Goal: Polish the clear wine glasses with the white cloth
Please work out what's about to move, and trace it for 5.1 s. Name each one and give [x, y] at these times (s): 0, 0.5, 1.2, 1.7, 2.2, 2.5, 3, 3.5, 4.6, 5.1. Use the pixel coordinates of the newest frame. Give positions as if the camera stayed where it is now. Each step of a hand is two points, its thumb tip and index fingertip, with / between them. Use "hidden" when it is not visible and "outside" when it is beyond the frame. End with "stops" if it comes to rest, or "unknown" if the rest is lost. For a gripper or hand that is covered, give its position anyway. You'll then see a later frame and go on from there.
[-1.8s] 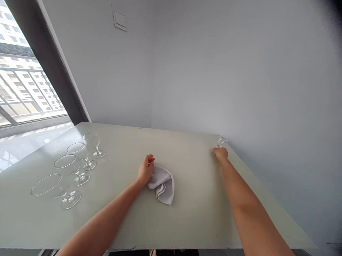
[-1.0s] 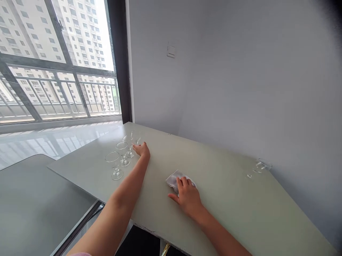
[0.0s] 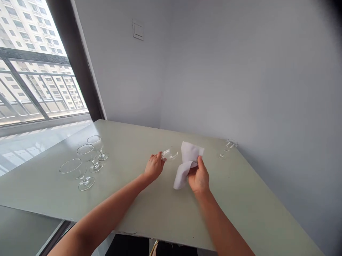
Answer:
white cloth: [188, 163] [168, 177] [180, 179] [171, 181] [170, 180] [167, 183] [183, 163] [181, 173] [172, 169] [171, 189]
clear wine glass: [168, 155] [169, 164] [174, 167] [167, 170] [168, 169] [166, 174] [162, 160] [179, 162] [163, 160] [165, 162]
left hand: [163, 158]/[164, 158] [166, 163]/[170, 160] [171, 174]/[172, 168] [165, 174]/[167, 167] [163, 175]/[165, 165] [161, 177]/[158, 175] [155, 168]/[155, 170] [169, 172]/[170, 168] [171, 164]/[164, 156] [170, 172]/[171, 160]
right hand: [199, 157]/[191, 156] [175, 165]/[173, 169] [184, 170]/[179, 173] [176, 173]/[173, 178] [176, 170]/[172, 175] [168, 187]/[166, 189] [179, 174]/[175, 163] [189, 158]/[182, 160] [169, 174]/[170, 174] [174, 184]/[168, 184]

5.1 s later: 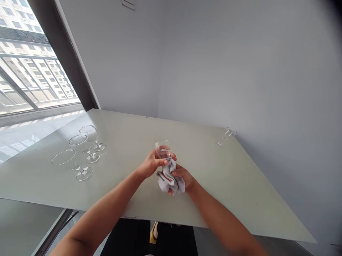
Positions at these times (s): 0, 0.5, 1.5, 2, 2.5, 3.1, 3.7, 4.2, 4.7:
white cloth: [170, 178] [171, 156] [171, 168] [179, 148] [179, 167] [179, 167] [179, 167] [179, 167] [170, 169]
clear wine glass: [164, 152] [159, 150] [157, 149] [153, 143] [159, 147] [217, 135] stops
left hand: [169, 162]/[170, 150] [165, 151]/[157, 144] [164, 151]/[156, 142] [161, 149]/[152, 138] [167, 154]/[160, 143] [175, 171]/[178, 160] [175, 171]/[177, 159] [113, 141]/[101, 143] unknown
right hand: [173, 173]/[167, 173] [169, 162]/[166, 156] [176, 152]/[166, 156] [169, 157]/[169, 156] [163, 159]/[165, 159] [211, 141]/[209, 143] [211, 142]/[216, 141] [187, 150]/[187, 150] [170, 165]/[170, 167]

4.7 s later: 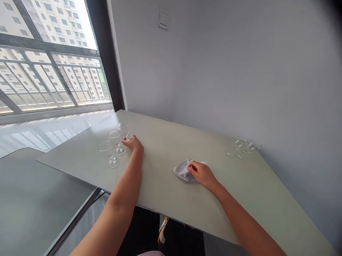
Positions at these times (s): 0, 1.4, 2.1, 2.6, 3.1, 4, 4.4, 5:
white cloth: [186, 171] [192, 153] [195, 157] [188, 163] [190, 163] [191, 167] [192, 170] [184, 167]
clear wine glass: hidden [181, 148] [185, 150] [184, 152] [184, 155] [188, 155] [183, 164] [180, 160]
right hand: [188, 167]/[188, 170] [201, 151]/[196, 151] [203, 152]/[202, 158] [188, 157]/[187, 157] [189, 163]/[184, 161] [195, 155]/[191, 157] [192, 166]/[188, 167] [183, 167]/[181, 168]

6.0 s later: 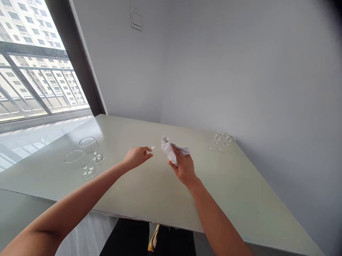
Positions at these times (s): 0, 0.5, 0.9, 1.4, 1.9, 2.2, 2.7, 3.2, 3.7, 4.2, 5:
white cloth: [172, 151] [172, 167] [174, 149] [165, 167] [166, 167] [155, 171] [160, 172] stops
clear wine glass: [157, 147] [170, 162] [173, 147] [161, 150] [156, 151] [142, 141] [182, 145] [204, 139] stops
left hand: [151, 154]/[151, 153] [163, 166]/[167, 159] [167, 155]/[169, 145] [164, 151]/[164, 147] [157, 146]/[158, 149] [143, 138]/[138, 136] [171, 160]/[163, 143] [169, 158]/[167, 150] [168, 159]/[167, 151] [168, 161]/[169, 154] [103, 150]/[90, 153]
right hand: [169, 161]/[169, 149] [176, 153]/[174, 159] [174, 153]/[170, 151] [168, 157]/[165, 161] [164, 160]/[162, 156] [164, 163]/[162, 156] [179, 148]/[179, 147] [202, 143]/[202, 142] [202, 144]/[203, 144] [200, 151]/[201, 151] [192, 155]/[192, 157]

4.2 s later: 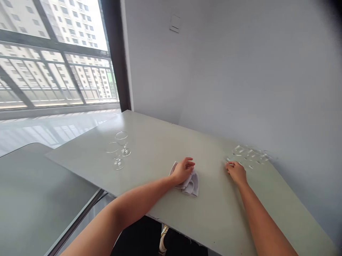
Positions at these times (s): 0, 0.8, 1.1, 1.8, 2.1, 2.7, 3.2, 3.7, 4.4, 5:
clear wine glass: [123, 143] [121, 142] [139, 145] [179, 153] stops
left hand: [192, 168]/[194, 161] [132, 145]/[120, 145] unknown
right hand: [225, 163]/[226, 163] [218, 166]/[217, 168] [217, 166]/[216, 167] [209, 165]/[205, 168] [212, 164]/[211, 172] [224, 163]/[227, 174] [225, 163]/[228, 175] [225, 163]/[227, 174] [226, 163]/[225, 173] [224, 163]/[224, 173]

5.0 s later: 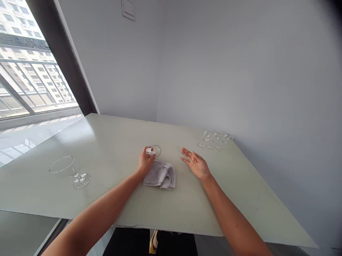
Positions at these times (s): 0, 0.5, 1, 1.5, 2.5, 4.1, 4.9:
white cloth: [160, 176] [160, 176] [158, 172] [174, 165] [169, 192] [170, 159] [163, 174]
clear wine glass: [154, 151] [154, 151] [154, 150] [162, 151] [161, 182] [167, 157] [162, 155]
left hand: [155, 155]/[153, 152] [155, 155]/[153, 152] [154, 153]/[152, 151] [156, 155]/[156, 150] [161, 182]/[162, 182] [160, 167]/[161, 154] [168, 155]/[165, 151]
right hand: [194, 152]/[195, 161] [191, 157]/[191, 145] [155, 180]/[157, 178] [177, 159]/[176, 165] [168, 194]/[167, 193] [178, 153]/[171, 154] [168, 162]/[162, 166]

